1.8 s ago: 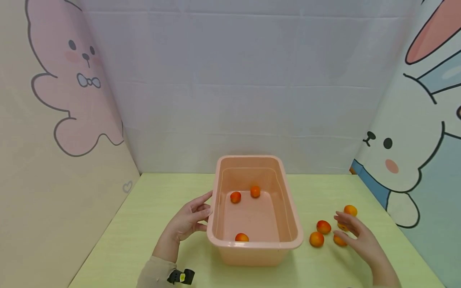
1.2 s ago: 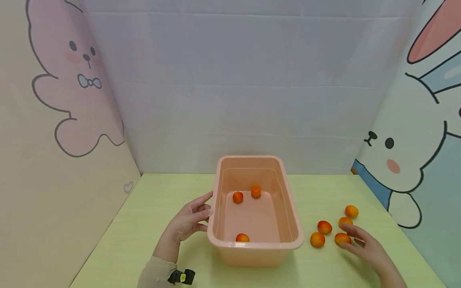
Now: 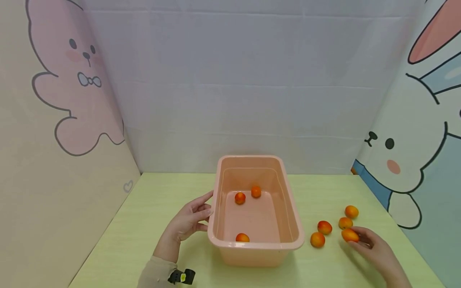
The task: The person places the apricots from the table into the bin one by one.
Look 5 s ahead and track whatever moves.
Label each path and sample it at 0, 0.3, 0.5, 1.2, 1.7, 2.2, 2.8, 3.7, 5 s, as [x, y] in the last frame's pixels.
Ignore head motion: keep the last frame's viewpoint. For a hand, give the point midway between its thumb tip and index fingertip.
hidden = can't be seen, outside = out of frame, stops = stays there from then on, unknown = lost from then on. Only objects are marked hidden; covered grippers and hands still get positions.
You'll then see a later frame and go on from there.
orange apricot: [350, 235] [348, 226] [346, 214] [316, 164] [280, 139] [248, 144] [236, 159] [233, 185] [234, 233]
right hand: [347, 233] [346, 224] [344, 213] [315, 165] [278, 141] [246, 145] [234, 161] [231, 186] [233, 170]

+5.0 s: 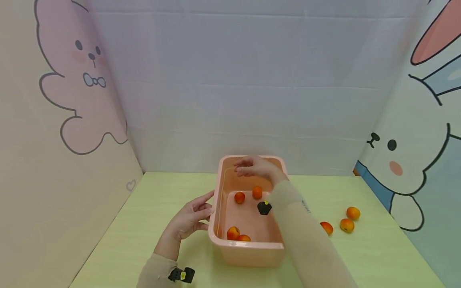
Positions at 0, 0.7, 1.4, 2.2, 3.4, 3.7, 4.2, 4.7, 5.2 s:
red-orange apricot: [326, 228] [326, 228] [326, 228] [326, 228] [326, 228] [325, 227] [326, 226] [323, 212] [314, 183]
right hand: [234, 170] [245, 161] [279, 166] [314, 206] [321, 225] [322, 226] [323, 225] [321, 211] [312, 183]

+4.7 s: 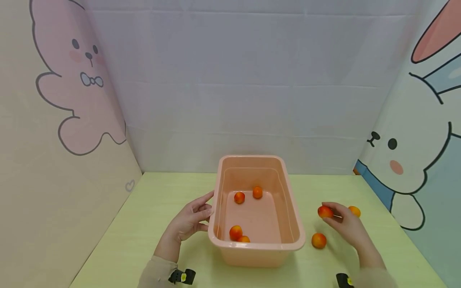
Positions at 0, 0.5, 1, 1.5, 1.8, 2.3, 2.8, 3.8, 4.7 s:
red-orange apricot: [325, 212] [316, 183] [295, 153] [265, 144] [249, 149] [240, 160] [237, 170] [232, 190] [229, 221]
right hand: [321, 211] [313, 182] [292, 154] [262, 144] [246, 148] [237, 161] [233, 171] [230, 191] [231, 186]

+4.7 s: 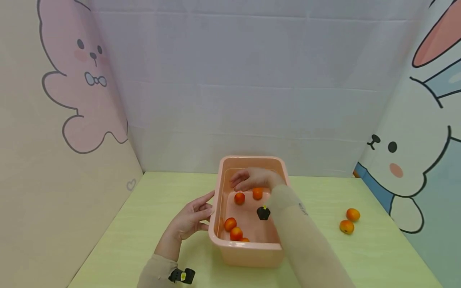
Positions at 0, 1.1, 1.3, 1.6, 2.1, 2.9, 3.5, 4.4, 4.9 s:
orange apricot with red blush: [318, 241] [318, 241] [318, 241] [318, 241] [318, 241] [318, 241] [317, 240] [320, 226] [317, 194]
right hand: [232, 186] [264, 169] [274, 174] [291, 183] [306, 207] [314, 229] [315, 235] [318, 225] [317, 193]

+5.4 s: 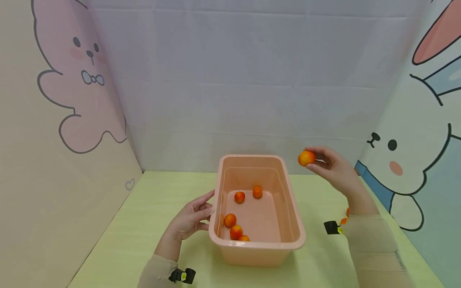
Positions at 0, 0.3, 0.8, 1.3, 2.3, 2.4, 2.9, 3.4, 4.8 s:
orange apricot with red blush: [306, 158] [291, 145] [257, 143] [239, 153] [237, 175] [238, 178] [239, 187] [231, 208] [231, 208]
right hand: [305, 159] [289, 145] [255, 143] [237, 153] [235, 175] [235, 178] [237, 188] [234, 183] [276, 158]

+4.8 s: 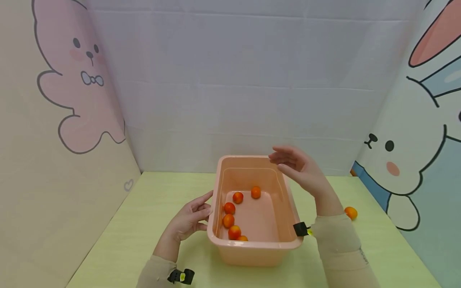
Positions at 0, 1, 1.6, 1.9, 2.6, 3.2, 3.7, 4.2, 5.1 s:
yellow-orange apricot: [346, 225] [346, 225] [346, 225] [346, 225] [345, 225] [334, 210] [310, 169] [280, 141] [238, 154]
right hand: [274, 159] [310, 199] [334, 212] [341, 215] [343, 222] [330, 208] [307, 169] [278, 141] [236, 155]

